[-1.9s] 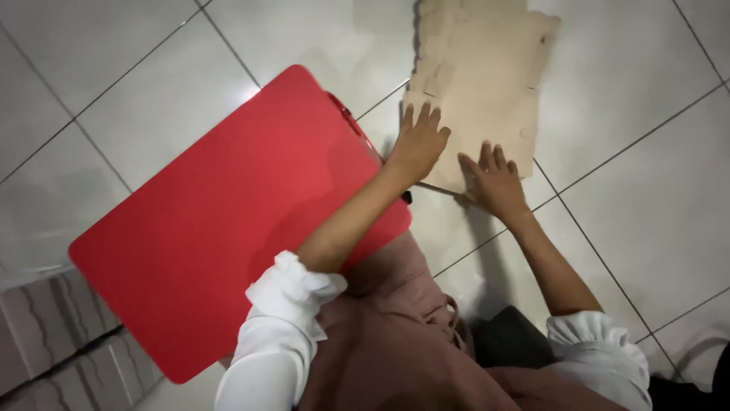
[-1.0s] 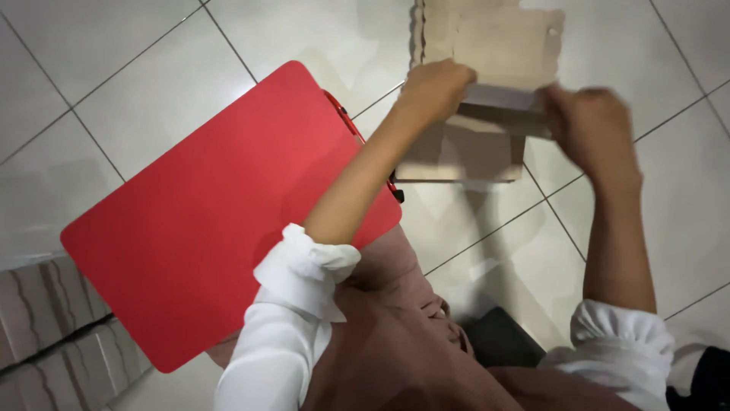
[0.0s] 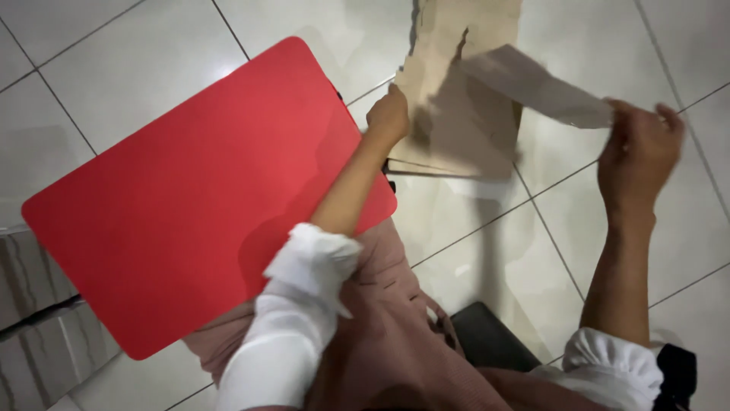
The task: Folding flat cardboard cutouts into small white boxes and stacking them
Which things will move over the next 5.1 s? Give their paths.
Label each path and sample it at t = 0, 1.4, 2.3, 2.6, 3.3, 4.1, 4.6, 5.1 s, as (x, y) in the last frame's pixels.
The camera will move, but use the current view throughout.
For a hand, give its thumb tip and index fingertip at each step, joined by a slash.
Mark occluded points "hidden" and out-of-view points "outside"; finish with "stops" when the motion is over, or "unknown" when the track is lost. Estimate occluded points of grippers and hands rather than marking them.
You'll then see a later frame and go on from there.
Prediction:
brown and white cardboard box cutout: (534, 87) (256, 225) (269, 221) (280, 202) (275, 212) (236, 221) stops
left hand: (394, 118)/(388, 87) (333, 308)/(308, 280) (245, 277)/(179, 277) (300, 247)/(283, 219) (237, 263)/(201, 243) (218, 318)/(206, 309) (241, 322)/(238, 322) (232, 323)/(200, 311)
right hand: (618, 107)/(610, 102) (324, 271)/(296, 253) (354, 220)/(366, 197) (325, 229)/(313, 201) (339, 217)/(327, 178) (358, 247)/(360, 250) (390, 227)/(370, 221) (356, 234)/(366, 196)

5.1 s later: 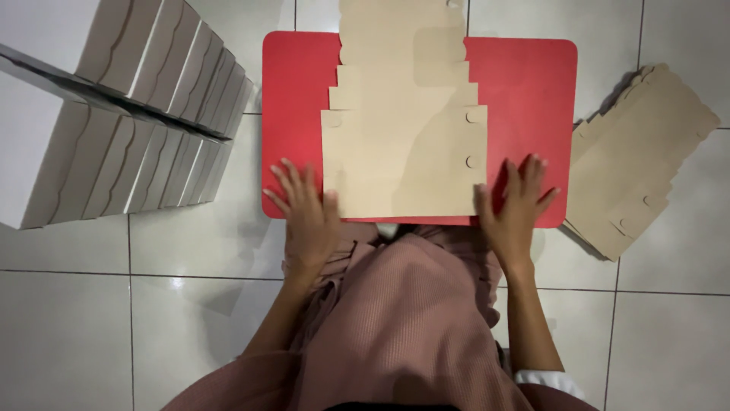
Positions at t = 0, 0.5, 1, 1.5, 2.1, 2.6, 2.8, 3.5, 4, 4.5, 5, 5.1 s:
brown and white cardboard box cutout: (404, 108) (405, 110) (411, 110) (414, 103) (411, 98) (410, 110) (408, 103) (409, 98) (407, 129) (403, 111) (394, 105) (392, 104)
left hand: (334, 188)/(310, 163) (361, 187)/(351, 159) (375, 200)/(344, 156) (351, 160)/(347, 130) (438, 231)/(407, 144) (359, 88)/(336, 64) (377, 94)/(358, 60) (414, 119)/(395, 63) (345, 162)/(355, 108) (333, 107)/(365, 60) (466, 167)/(463, 110) (461, 172)/(464, 112)
right hand: (478, 184)/(507, 161) (478, 182)/(487, 163) (550, 172)/(497, 142) (479, 165)/(495, 138) (413, 183)/(414, 151) (498, 86)/(484, 60) (474, 99)/(484, 60) (407, 113)/(451, 70) (501, 146)/(484, 122) (467, 147)/(469, 137) (490, 149)/(483, 136) (510, 139)/(501, 116)

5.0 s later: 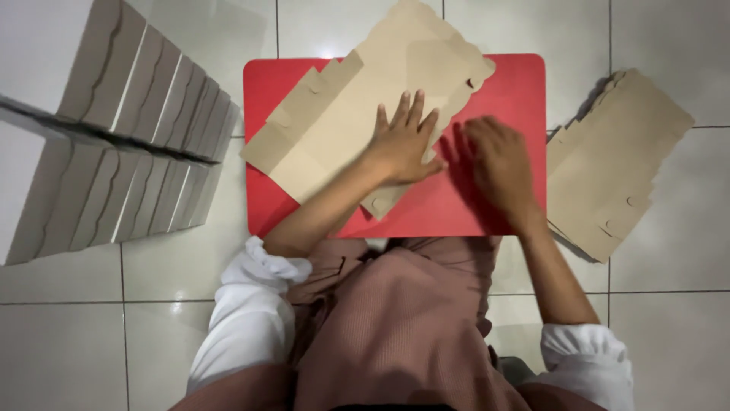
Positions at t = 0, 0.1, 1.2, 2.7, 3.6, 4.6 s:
brown and white cardboard box cutout: (371, 112) (368, 111) (368, 137) (366, 133) (415, 135) (389, 137)
left hand: (443, 167)/(436, 113) (439, 172)/(437, 115) (432, 169)/(432, 158) (434, 180)/(445, 154) (453, 210)/(443, 162) (407, 161)/(403, 153)
right hand: (463, 146)/(455, 134) (482, 136)/(471, 114) (451, 142)/(471, 149) (521, 103)/(514, 80) (483, 181)/(485, 135) (427, 178)/(434, 176)

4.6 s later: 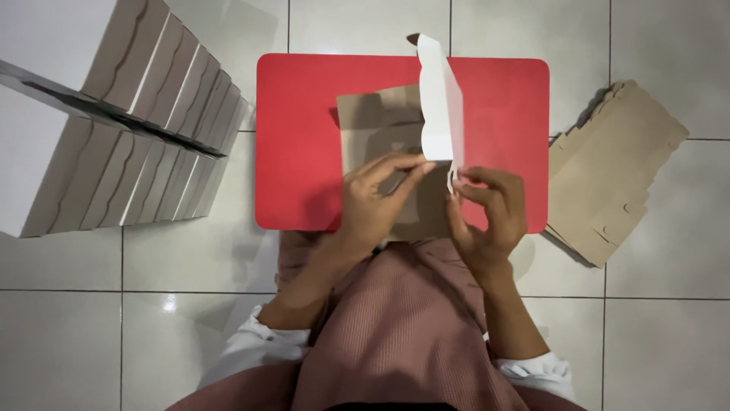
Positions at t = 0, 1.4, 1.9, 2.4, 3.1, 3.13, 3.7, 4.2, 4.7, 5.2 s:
brown and white cardboard box cutout: (413, 143) (397, 152) (414, 173) (402, 162) (419, 147) (419, 147) (409, 140) (403, 143) (418, 125) (414, 130)
left hand: (430, 167)/(427, 159) (431, 195)/(436, 190) (334, 178)/(334, 168) (449, 218)/(465, 180) (435, 227)/(445, 172) (437, 228)/(448, 172) (438, 232)/(459, 173) (426, 213)/(458, 195) (377, 251)/(391, 167) (434, 208)/(439, 176)
right hand: (450, 184)/(457, 182) (517, 136)/(534, 117) (481, 188)/(480, 165) (447, 221)/(463, 217) (453, 198)/(457, 198) (453, 198)/(457, 196) (464, 195)/(477, 182) (442, 204)/(450, 179) (372, 230)/(371, 220) (509, 168)/(530, 164)

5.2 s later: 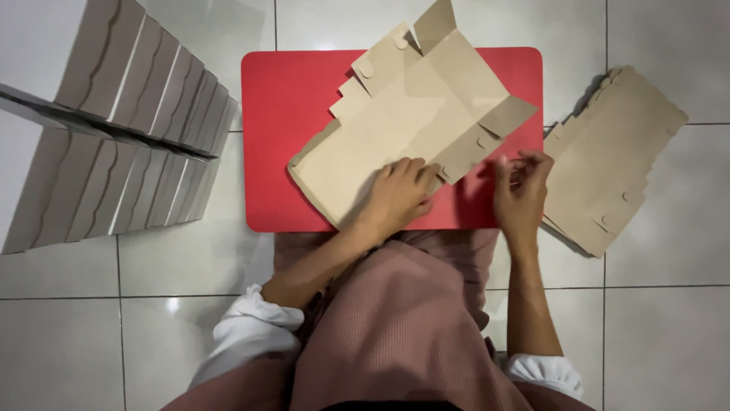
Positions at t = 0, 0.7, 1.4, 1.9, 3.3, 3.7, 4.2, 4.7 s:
brown and white cardboard box cutout: (405, 123) (407, 125) (367, 158) (359, 144) (366, 129) (362, 132) (373, 125) (360, 130)
left hand: (429, 202)/(432, 169) (410, 180)/(415, 171) (398, 231)/(392, 220) (396, 183)/(392, 178) (383, 175)/(396, 162) (398, 195)/(401, 165) (394, 187)/(402, 177) (388, 178)/(389, 172)
right hand: (502, 159)/(523, 154) (516, 124)/(526, 130) (407, 205)/(416, 202) (414, 199)/(408, 193) (410, 184)/(408, 176) (398, 181)/(420, 169) (400, 177)/(425, 166) (410, 179)/(413, 176)

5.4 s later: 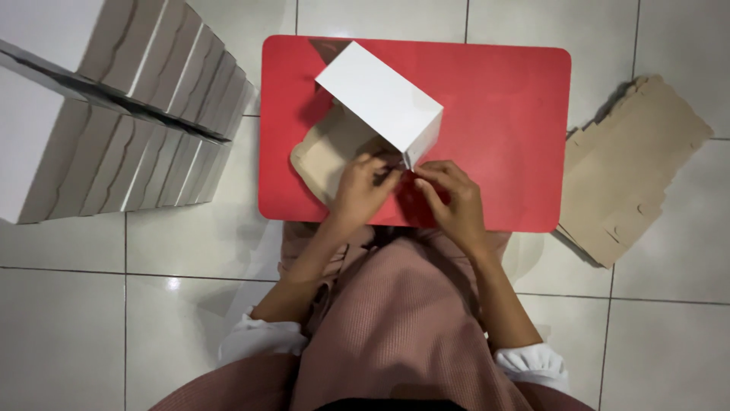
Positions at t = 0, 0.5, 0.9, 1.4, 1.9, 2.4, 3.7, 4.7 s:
brown and white cardboard box cutout: (367, 123) (359, 135) (422, 174) (406, 159) (422, 149) (402, 156) (407, 158) (419, 158)
left hand: (396, 175)/(388, 171) (401, 184)/(392, 187) (408, 186)/(405, 187) (366, 122)/(423, 129) (407, 144)/(410, 153) (428, 158)/(409, 133) (427, 176)/(419, 177) (456, 194)/(457, 195)
right hand: (417, 182)/(415, 172) (432, 176)/(437, 169) (467, 203)/(495, 108) (479, 175)/(464, 147) (513, 149)/(505, 115) (429, 164)/(439, 142) (428, 153)/(432, 145) (442, 163)/(450, 135)

